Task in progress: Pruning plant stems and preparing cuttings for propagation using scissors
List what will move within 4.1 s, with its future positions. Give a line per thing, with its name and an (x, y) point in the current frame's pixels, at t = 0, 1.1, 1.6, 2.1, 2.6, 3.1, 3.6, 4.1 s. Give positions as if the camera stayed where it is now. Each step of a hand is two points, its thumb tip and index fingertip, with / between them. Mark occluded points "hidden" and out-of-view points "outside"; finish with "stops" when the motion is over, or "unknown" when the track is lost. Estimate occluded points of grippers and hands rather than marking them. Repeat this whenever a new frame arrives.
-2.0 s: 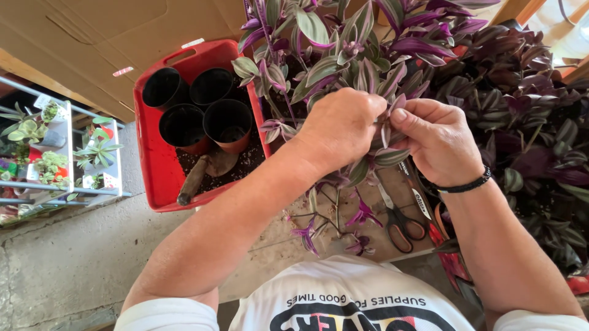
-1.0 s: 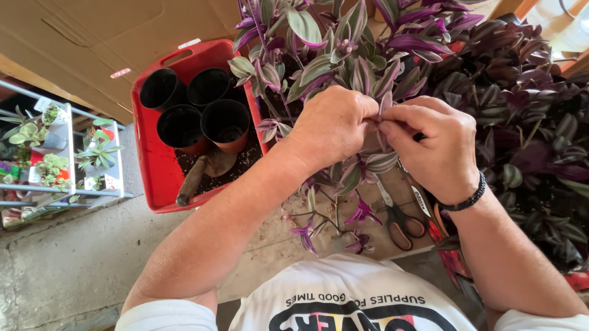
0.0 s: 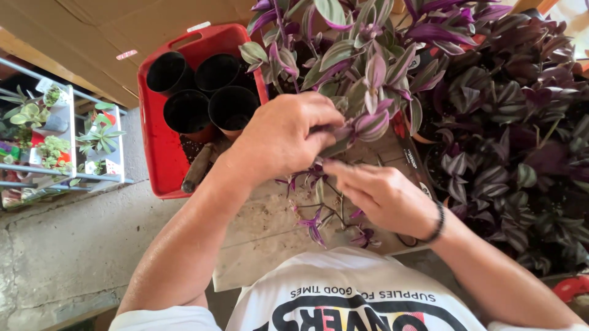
green and purple variegated plant sprig: (373, 101) (370, 84) (381, 74) (390, 82) (390, 84) (387, 89) (389, 83) (386, 80)
left hand: (334, 138)/(343, 128) (318, 110)/(337, 97) (305, 112)/(361, 100) (313, 110)/(369, 98) (310, 115)/(366, 105) (311, 112)/(365, 102) (309, 108)/(357, 95) (323, 116)/(351, 104)
right hand: (350, 186)/(334, 173) (354, 125)/(349, 118) (363, 120)/(352, 114) (353, 115)/(358, 117) (359, 114)/(363, 117) (353, 112)/(350, 113) (356, 115)/(350, 115) (355, 113)/(359, 119)

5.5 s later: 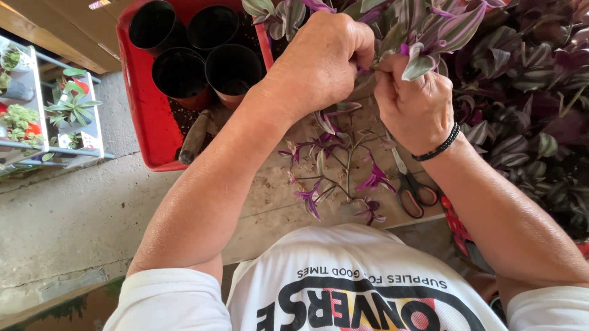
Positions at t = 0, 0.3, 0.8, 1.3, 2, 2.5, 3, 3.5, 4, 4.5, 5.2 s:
green and purple variegated plant sprig: (428, 37) (430, 35) (420, 41) (414, 40) (406, 35) (407, 31) (417, 38) (413, 36) (408, 39) (410, 41) (413, 39)
left hand: (335, 69)/(359, 76) (326, 73)/(357, 77) (322, 73)/(354, 75) (364, 72)/(375, 75) (328, 102)/(347, 53) (351, 80)/(351, 68) (346, 78)/(377, 58) (349, 82)/(370, 74) (354, 88)/(361, 82) (356, 87)/(368, 78) (359, 97)/(360, 93)
right hand: (388, 74)/(386, 73) (389, 77)/(390, 77) (388, 99)/(387, 103) (370, 95)/(382, 103) (385, 67)/(384, 68) (384, 62)/(385, 68) (384, 66)/(379, 88) (369, 82)/(378, 89) (370, 95)/(379, 102) (352, 105)/(368, 91) (371, 94)/(375, 79)

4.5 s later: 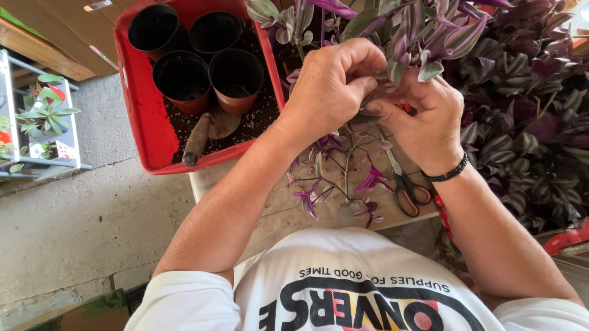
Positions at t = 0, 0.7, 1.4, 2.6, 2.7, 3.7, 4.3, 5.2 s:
left hand: (373, 83)/(385, 75) (375, 94)/(378, 89) (379, 85)/(386, 83) (377, 83)/(381, 96) (370, 82)/(383, 91) (369, 82)/(383, 86) (369, 88)/(390, 91) (385, 95)/(398, 92)
right hand: (366, 102)/(381, 89) (382, 92)/(387, 77) (390, 84)/(384, 83) (388, 97)/(382, 76) (381, 91)/(381, 82) (388, 93)/(398, 103) (384, 106)/(391, 92) (385, 103)/(391, 88)

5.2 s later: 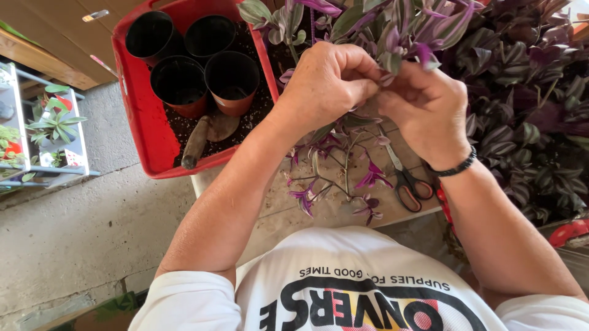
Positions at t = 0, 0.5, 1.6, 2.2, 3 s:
green and purple variegated plant sprig: (412, 35) (410, 33) (408, 46) (417, 57) (414, 72)
left hand: (373, 89)/(385, 85) (365, 77)/(376, 79) (357, 73)/(370, 74) (360, 75)/(377, 70) (379, 96)/(399, 77)
right hand: (375, 97)/(380, 82) (380, 87)/(378, 77) (381, 113)/(384, 104) (386, 135)/(384, 134) (385, 123)/(392, 117)

